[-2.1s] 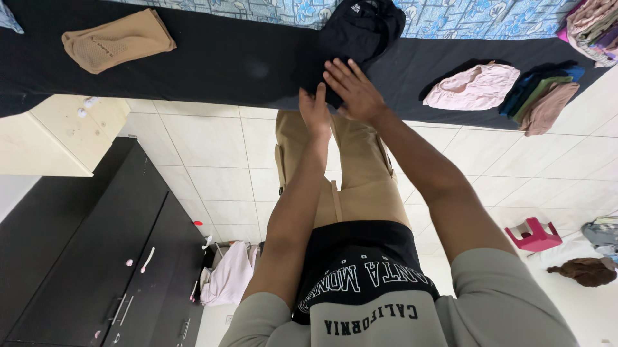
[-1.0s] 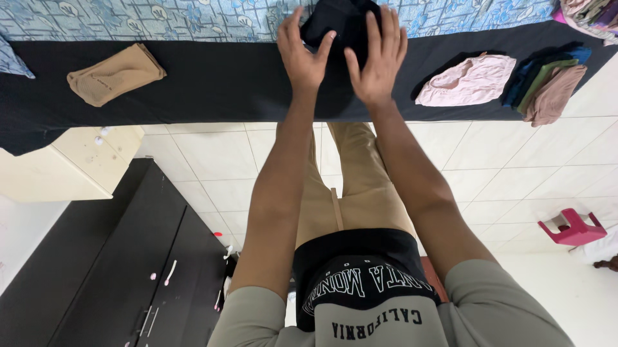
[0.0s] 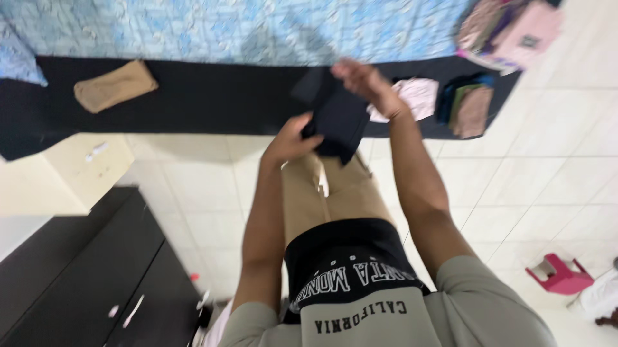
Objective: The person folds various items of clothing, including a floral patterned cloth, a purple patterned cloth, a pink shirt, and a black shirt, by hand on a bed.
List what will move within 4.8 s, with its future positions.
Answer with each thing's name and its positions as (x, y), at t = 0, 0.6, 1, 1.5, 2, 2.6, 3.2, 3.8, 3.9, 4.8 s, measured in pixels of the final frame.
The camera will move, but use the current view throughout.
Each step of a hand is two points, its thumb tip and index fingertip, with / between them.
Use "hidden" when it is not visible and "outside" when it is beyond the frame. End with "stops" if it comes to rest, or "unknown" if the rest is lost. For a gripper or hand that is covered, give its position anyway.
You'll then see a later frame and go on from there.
dark navy folded garment: (338, 118) (381, 204) (468, 259) (492, 283) (417, 185) (368, 123) (294, 108) stops
left hand: (322, 139)/(326, 121) (333, 174)/(332, 157) (416, 214)/(390, 169) (433, 224)/(413, 189) (373, 158)/(357, 133) (340, 123)/(322, 107) (323, 188)/(305, 184) outside outside outside
right hand: (370, 76)/(341, 59) (397, 180)/(394, 163) (475, 224)/(479, 194) (494, 228)/(487, 203) (437, 169)/(427, 145) (381, 110)/(384, 101) (393, 146)/(397, 128) (391, 335)/(383, 326) outside outside

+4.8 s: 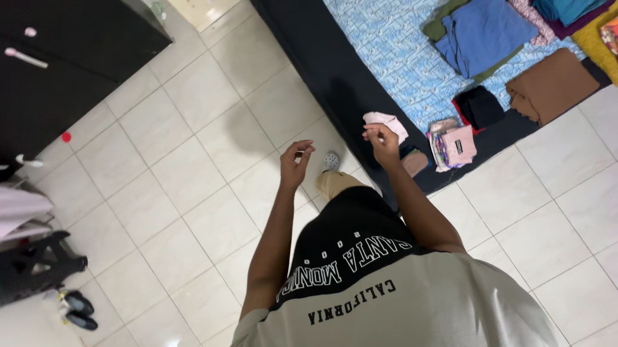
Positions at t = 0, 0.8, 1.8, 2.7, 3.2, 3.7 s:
black T-shirt with white logo: hidden hidden outside outside (456, 44) (457, 92)
left hand: (309, 148)/(311, 141) (319, 7)/(323, 3) outside outside (453, 43)/(487, 10) (460, 94)/(482, 81)
right hand: (369, 130)/(366, 127) (373, 30)/(368, 30) outside outside (477, 35)/(501, 11) (503, 83)/(499, 82)

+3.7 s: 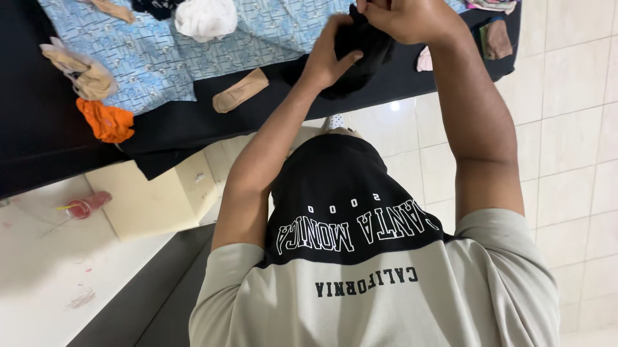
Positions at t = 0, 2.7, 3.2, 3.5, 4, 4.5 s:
black T-shirt with white logo: (357, 53) outside (306, 40) (301, 55) (312, 61) (310, 66)
left hand: (362, 54)/(355, 18) (183, 10)/(162, 4) (234, 100)/(236, 96) (247, 98)/(242, 96) (240, 86)/(233, 78) (224, 85)/(219, 87)
right hand: (370, 4)/(366, 11) outside (402, 74)/(396, 62) (378, 77)/(381, 65) (392, 62)/(409, 64) (364, 59)/(369, 46)

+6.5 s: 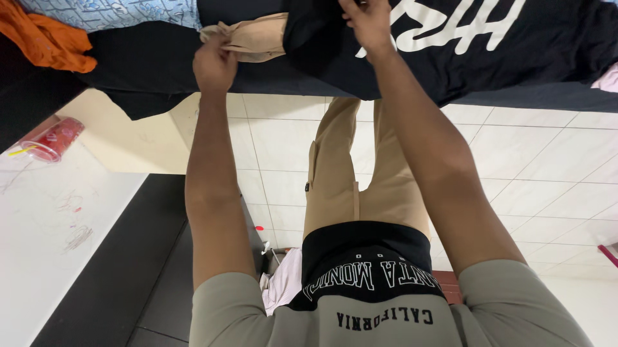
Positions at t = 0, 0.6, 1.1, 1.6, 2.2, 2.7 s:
black T-shirt with white logo: (444, 40) (437, 33) (447, 32) (465, 39) (483, 38) (469, 49)
beige folded socks: (251, 39) (261, 31) (268, 28) (251, 31) stops
left hand: (232, 48)/(226, 37) (218, 40)/(199, 34) (249, 33)/(229, 15) (313, 69)/(305, 44) (361, 95)/(370, 79) (332, 91)/(343, 73)
right hand: outside/(344, 2) outside/(376, 5) (366, 5)/(379, 8) (398, 38)/(406, 29) (439, 54)/(459, 29) (434, 56)/(442, 44)

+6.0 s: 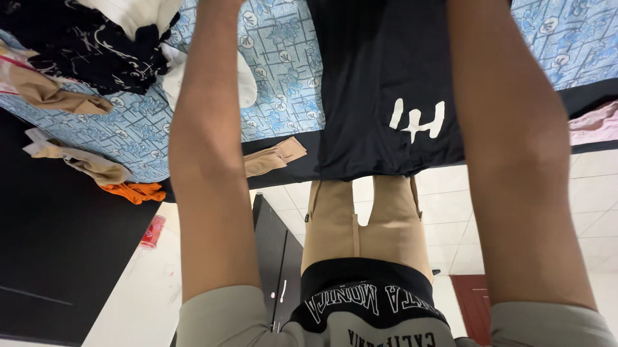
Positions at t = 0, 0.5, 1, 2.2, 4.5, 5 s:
black T-shirt with white logo: hidden hidden (404, 84) (465, 111) (482, 98) (451, 117)

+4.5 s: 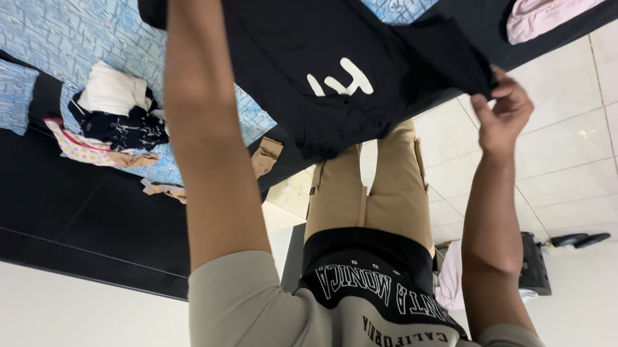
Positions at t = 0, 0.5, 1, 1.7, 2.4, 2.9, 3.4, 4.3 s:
black T-shirt with white logo: (319, 53) (310, 79) (327, 87) (314, 96) (311, 103) (305, 102) (317, 102) (326, 97)
right hand: (471, 96)/(487, 96) (350, 177)/(350, 176) (323, 166)/(322, 161) (347, 120)/(345, 119) (357, 129)/(357, 124) (308, 92)/(314, 81) (324, 65)/(325, 56) (348, 64)/(325, 57)

